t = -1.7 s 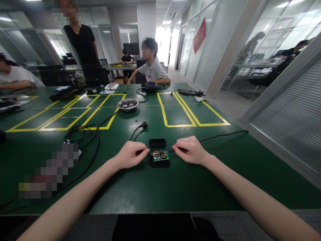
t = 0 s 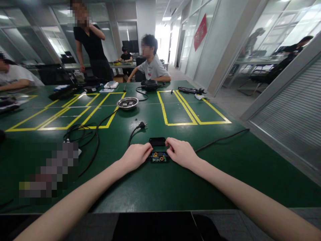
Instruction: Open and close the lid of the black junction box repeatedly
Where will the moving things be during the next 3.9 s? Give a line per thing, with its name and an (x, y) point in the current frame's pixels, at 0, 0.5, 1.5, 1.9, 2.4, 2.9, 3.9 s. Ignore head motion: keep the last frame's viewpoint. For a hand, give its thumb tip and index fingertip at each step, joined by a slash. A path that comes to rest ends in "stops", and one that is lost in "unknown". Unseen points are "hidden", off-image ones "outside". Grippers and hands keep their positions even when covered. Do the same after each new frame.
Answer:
black junction box lid: (157, 141) (157, 143) (159, 154) (158, 153) (158, 153) (156, 151) (158, 150)
left hand: (151, 149)/(149, 153) (159, 162)/(154, 148) (156, 163)/(154, 155) (158, 159)/(157, 151) (158, 159)/(158, 149) (158, 151)/(154, 155) (159, 159)/(155, 152)
right hand: (170, 148)/(166, 148) (165, 145)/(159, 137) (163, 160)/(161, 155) (161, 159)/(157, 152) (159, 158)/(158, 152) (162, 159)/(156, 153) (160, 154)/(158, 150)

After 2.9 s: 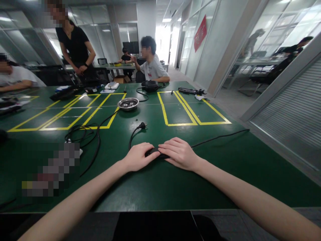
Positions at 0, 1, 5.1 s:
left hand: (159, 151)/(154, 155) (159, 158)/(155, 152) (156, 156)/(158, 156)

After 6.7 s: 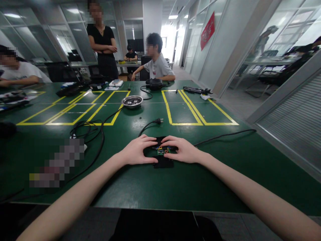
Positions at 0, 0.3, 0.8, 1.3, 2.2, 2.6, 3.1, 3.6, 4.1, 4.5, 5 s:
black junction box base: (164, 164) (164, 164) (164, 164) (164, 164) (164, 164) (164, 164) (164, 164) (164, 164) (164, 164) (164, 164) (166, 152)
left hand: (157, 162)/(158, 145) (155, 151)/(155, 144) (152, 148)/(154, 147) (152, 145)/(153, 146) (152, 141)/(152, 146) (153, 145)/(151, 150) (153, 148)/(152, 152) (153, 148)/(152, 152) (154, 148)/(152, 153) (153, 145)/(151, 151) (153, 145)/(154, 146)
right hand: (164, 156)/(159, 149) (164, 156)/(160, 148) (165, 153)/(161, 143) (164, 148)/(162, 143) (175, 138)/(170, 140) (173, 145)/(168, 147) (172, 149)/(168, 151) (172, 146)/(165, 147) (170, 147)/(163, 147) (171, 145)/(164, 144) (170, 143)/(165, 142)

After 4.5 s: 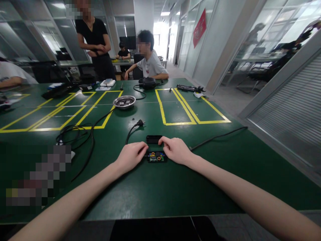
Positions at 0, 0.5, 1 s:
left hand: (147, 147)/(145, 153) (147, 147)/(148, 148) (153, 162)/(153, 135)

